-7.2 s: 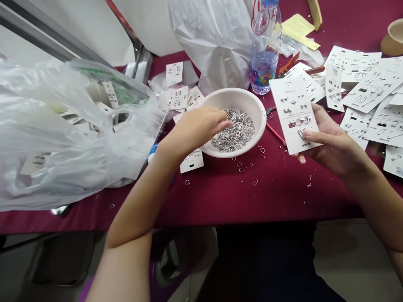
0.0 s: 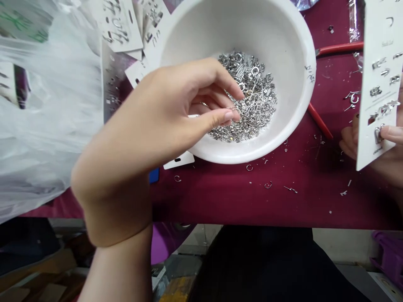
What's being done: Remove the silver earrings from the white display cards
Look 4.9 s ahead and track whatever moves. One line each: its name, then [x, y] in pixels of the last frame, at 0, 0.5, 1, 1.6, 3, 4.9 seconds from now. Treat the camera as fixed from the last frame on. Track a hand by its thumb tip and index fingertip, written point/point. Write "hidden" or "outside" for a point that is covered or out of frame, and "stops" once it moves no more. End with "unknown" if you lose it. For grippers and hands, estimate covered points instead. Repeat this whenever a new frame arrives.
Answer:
small bunch of silver earrings: [234, 110] [236, 122] hidden hidden [291, 189] [291, 189]
left hand: [233, 114]/[237, 102] [246, 126]/[253, 111] [299, 206]/[302, 200] [297, 201]/[295, 200] [224, 110]/[227, 114] [228, 118]/[226, 124]

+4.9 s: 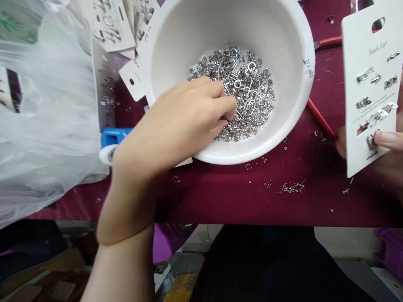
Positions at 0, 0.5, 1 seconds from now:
left hand: [225, 116]/[224, 123] [219, 112]/[218, 120] [308, 209]/[298, 220]

